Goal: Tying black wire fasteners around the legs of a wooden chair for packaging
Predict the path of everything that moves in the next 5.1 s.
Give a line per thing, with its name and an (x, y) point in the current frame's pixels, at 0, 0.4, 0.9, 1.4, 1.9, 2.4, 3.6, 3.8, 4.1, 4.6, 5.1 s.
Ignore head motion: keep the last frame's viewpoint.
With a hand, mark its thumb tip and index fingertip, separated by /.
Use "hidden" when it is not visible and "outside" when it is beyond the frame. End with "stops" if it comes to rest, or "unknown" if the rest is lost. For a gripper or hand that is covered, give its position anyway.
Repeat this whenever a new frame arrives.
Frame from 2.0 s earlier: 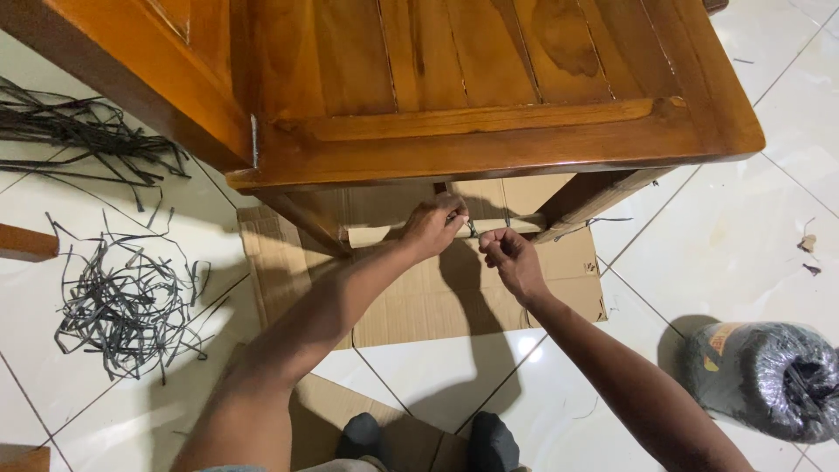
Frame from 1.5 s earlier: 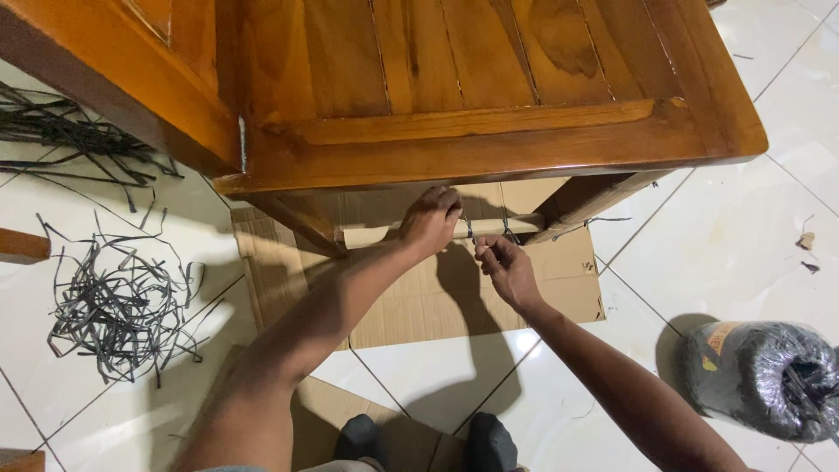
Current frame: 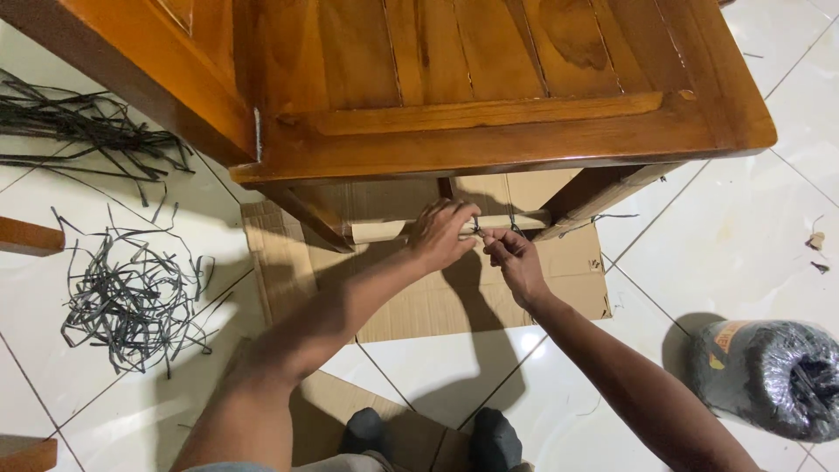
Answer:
left hand: (469, 237)/(474, 213) (471, 223)/(471, 224) (459, 225)/(461, 220) (456, 220)/(453, 216) (445, 217)/(449, 206) (467, 225)/(461, 224) stops

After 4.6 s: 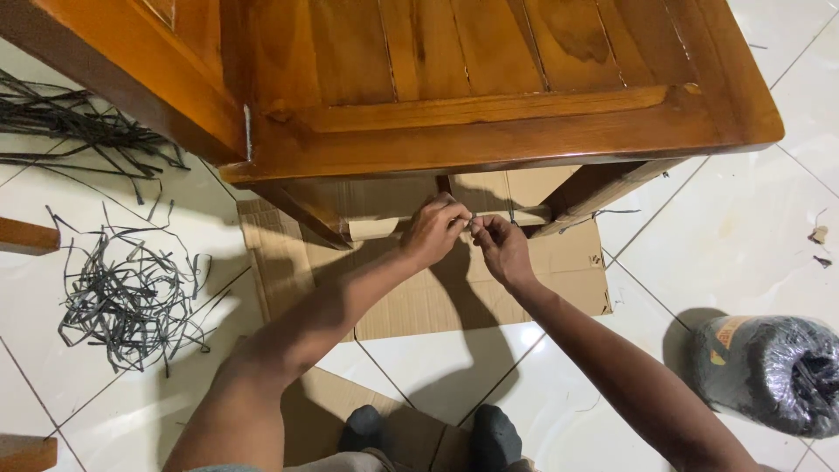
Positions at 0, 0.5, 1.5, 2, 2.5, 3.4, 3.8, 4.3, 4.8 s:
black plastic tie strip: hidden hidden hidden hidden hidden hidden (202, 262) (234, 247) (382, 270)
left hand: (461, 222)/(465, 219) (465, 225)/(466, 224) (466, 217)/(462, 215) (453, 226)/(464, 211) (408, 264)/(430, 244) (219, 300)/(223, 291) (222, 298)/(223, 282) (243, 262)/(246, 255) (381, 277)/(375, 261)
right hand: (474, 228)/(472, 230) (473, 228)/(472, 230) (480, 247)/(479, 251) (466, 271)/(465, 271) (457, 325)/(458, 322) (439, 341)/(449, 338) (448, 336)/(450, 331) (445, 330)/(446, 326) (415, 286)/(411, 290)

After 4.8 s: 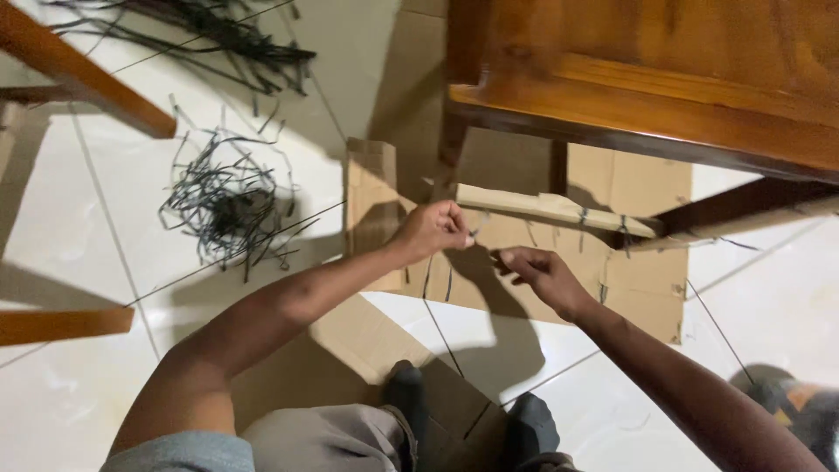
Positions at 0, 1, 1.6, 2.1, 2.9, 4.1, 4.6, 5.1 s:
black plastic tie strip: (471, 236) (534, 252) (507, 217) (510, 211) (515, 200) (505, 215) stops
left hand: (469, 242)/(465, 226) (499, 212)/(515, 195) (503, 194)/(498, 195) (511, 193)/(494, 208) (509, 199)/(502, 202) (506, 206)/(496, 214) (505, 206)/(493, 211) (500, 212)/(493, 211)
right hand: (506, 258)/(495, 262) (534, 260)/(534, 261) (509, 224)/(507, 228) (502, 222)/(498, 221) (521, 186)/(518, 211) (499, 240)/(500, 249) (490, 226)/(493, 224) (500, 231)/(497, 246)

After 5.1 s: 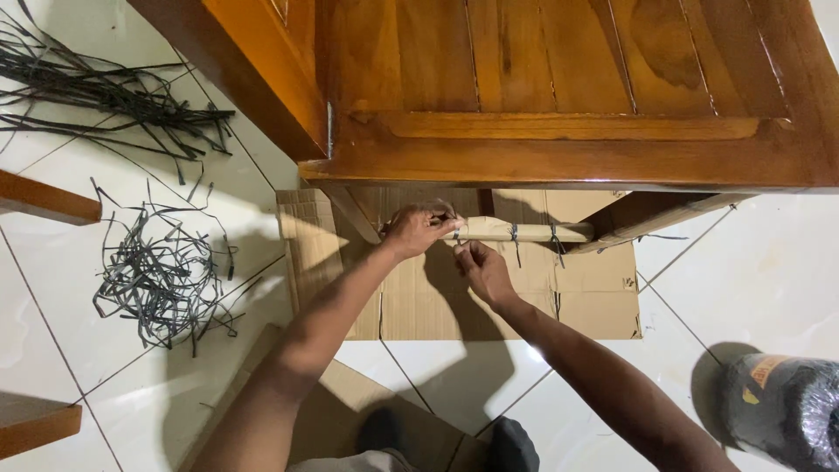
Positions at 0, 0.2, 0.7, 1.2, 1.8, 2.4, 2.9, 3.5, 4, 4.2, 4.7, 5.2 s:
left hand: (450, 230)/(445, 229) (455, 232)/(449, 232) (455, 233)/(452, 229) (457, 233)/(459, 223) (458, 237)/(457, 229) (459, 232)/(459, 226) (460, 242)/(453, 228) (455, 222)/(451, 220) (454, 212)/(447, 222) (449, 212)/(445, 223) (451, 212)/(449, 218) (454, 220)/(452, 221)
right hand: (455, 249)/(455, 264) (462, 257)/(465, 266) (472, 252)/(476, 254) (458, 243)/(460, 242) (466, 231)/(478, 226) (465, 237)/(466, 236) (471, 230)/(467, 238) (467, 247)/(469, 249) (466, 257)/(466, 253) (467, 258)/(466, 255) (465, 258)/(466, 253) (467, 249)/(463, 250)

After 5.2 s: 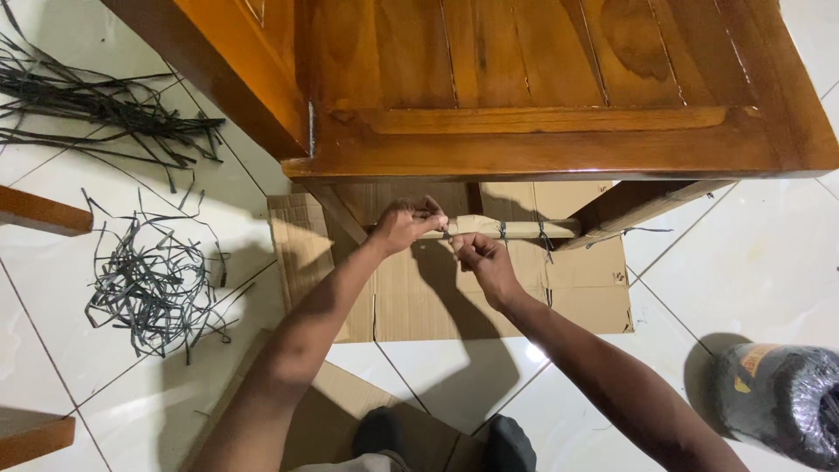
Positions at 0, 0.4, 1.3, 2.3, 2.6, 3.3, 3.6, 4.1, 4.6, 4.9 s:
left hand: (443, 220)/(441, 221) (446, 230)/(441, 223) stops
right hand: (457, 248)/(453, 249) (449, 240)/(445, 235) (448, 232)/(451, 235) (448, 234)/(451, 233) (448, 236)/(450, 235) stops

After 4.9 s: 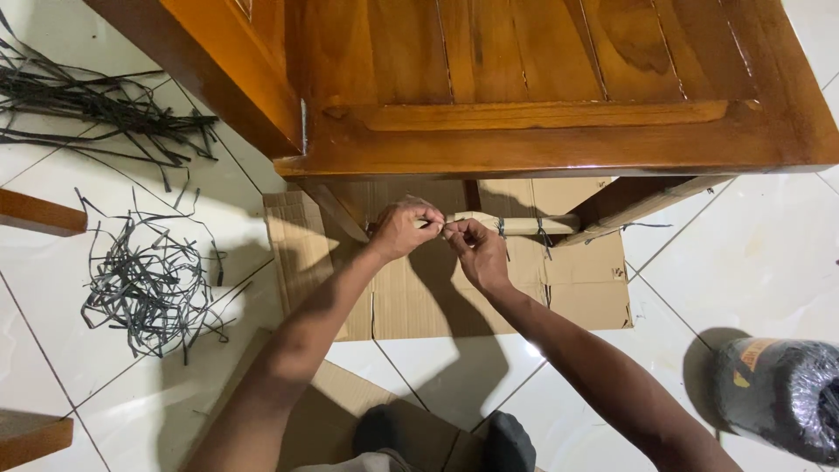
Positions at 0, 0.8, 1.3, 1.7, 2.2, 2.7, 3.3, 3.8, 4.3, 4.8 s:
black plastic tie strip: hidden hidden hidden hidden hidden hidden hidden hidden (233, 281) (243, 254)
left hand: (439, 228)/(435, 224) (432, 227)/(433, 222) (436, 226)/(434, 224) (440, 222)/(437, 221) (442, 232)/(434, 222) (441, 232)/(435, 220) (388, 253)/(402, 233) (268, 283)/(267, 272) (238, 277)/(230, 271) (272, 271)/(267, 265)
right hand: (445, 236)/(444, 234) (448, 255)/(450, 257) (450, 258)/(454, 265) (447, 265)/(453, 271) (453, 267)/(459, 272) (458, 304)/(458, 287) (436, 308)/(434, 288) (399, 313)/(395, 296) (397, 312)/(392, 301) (392, 320)/(395, 308)

